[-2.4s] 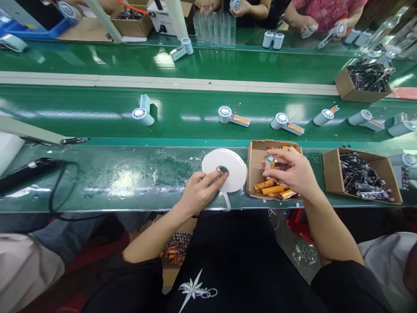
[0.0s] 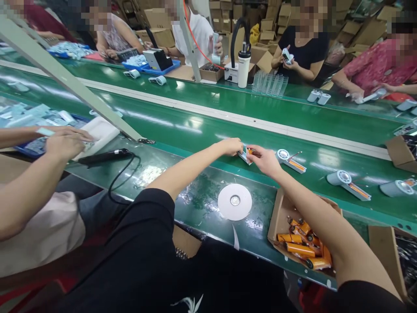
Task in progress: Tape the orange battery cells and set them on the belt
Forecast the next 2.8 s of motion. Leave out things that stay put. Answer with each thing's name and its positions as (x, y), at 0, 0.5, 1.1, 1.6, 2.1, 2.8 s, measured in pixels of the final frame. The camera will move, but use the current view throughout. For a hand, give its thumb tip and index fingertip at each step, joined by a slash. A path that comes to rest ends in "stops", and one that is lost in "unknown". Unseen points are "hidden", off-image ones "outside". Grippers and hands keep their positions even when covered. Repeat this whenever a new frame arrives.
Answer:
orange battery cell: (250, 153) (253, 151) (258, 153) (264, 157) (266, 155) (270, 159)
light blue fan housing: hidden (247, 153) (253, 151) (257, 154) (258, 154) (263, 157)
right hand: (247, 154)/(245, 147) (252, 156)/(250, 152) (253, 157)/(256, 150) (303, 194)/(302, 196) (266, 157)/(268, 158) (276, 156)/(276, 155)

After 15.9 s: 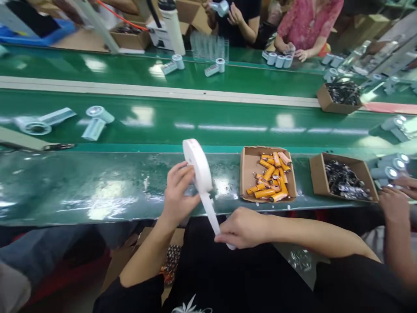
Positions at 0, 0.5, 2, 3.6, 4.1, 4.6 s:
white tape roll: (197, 166) (213, 176) (230, 171) (198, 178) stops
orange battery cell: hidden hidden (263, 169) (284, 172) (283, 177) (279, 179)
light blue fan housing: (97, 123) (97, 123) (97, 123) (97, 123) (150, 123) (195, 124)
left hand: (205, 184)/(202, 171) (217, 193)/(213, 180) (217, 185)/(236, 181) (170, 143)/(167, 134) unknown
right hand: (214, 241)/(227, 239) (260, 164)/(263, 163) (259, 179)/(258, 162) (279, 174)/(289, 164) (274, 179)/(280, 168) (271, 181)/(275, 168)

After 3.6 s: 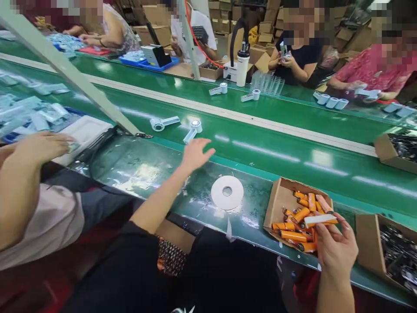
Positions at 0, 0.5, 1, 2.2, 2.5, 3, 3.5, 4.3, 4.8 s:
white tape roll: (227, 192) (227, 192) (227, 192) (227, 192) (227, 192) (227, 192) (227, 192) (243, 203) (229, 195)
orange battery cell: (321, 220) (362, 243) (362, 250) (301, 169) (302, 172) hidden hidden (347, 188) (347, 188)
light blue fan housing: (193, 131) (225, 140) (260, 150) (292, 169) (295, 169) (304, 168) (299, 167) (340, 183) (340, 183)
right hand: (314, 220)/(327, 213) (308, 225)/(316, 213) (303, 225)/(309, 212) (293, 172)/(295, 165) (292, 174)/(292, 164) (290, 175)/(294, 171) (299, 171)/(297, 169) (252, 264)/(247, 254) (287, 234)/(288, 222)

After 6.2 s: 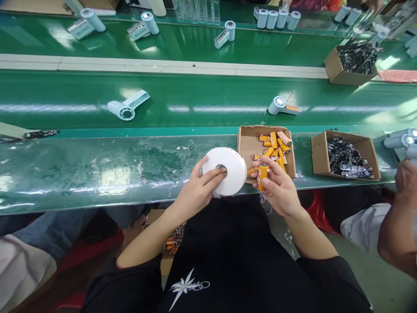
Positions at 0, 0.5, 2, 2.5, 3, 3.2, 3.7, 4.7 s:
white tape roll: (224, 171) (225, 169) (178, 169) (174, 170) stops
orange battery cell: (263, 177) (254, 171) (298, 152) (288, 151) (280, 151) (283, 152) (227, 106) (240, 113)
light blue fan housing: (128, 105) (128, 105) (128, 105) (135, 94) (208, 111) (211, 111) (216, 113) (228, 112)
left hand: (207, 184)/(227, 174) (208, 179)/(226, 174) (182, 190)/(184, 172) (165, 112)/(158, 100) (203, 118)/(209, 115) (210, 117)/(214, 118) (219, 106)/(221, 107) (231, 103)/(231, 105)
right hand: (264, 174)/(259, 158) (250, 178)/(247, 159) (295, 153)/(316, 143) unknown

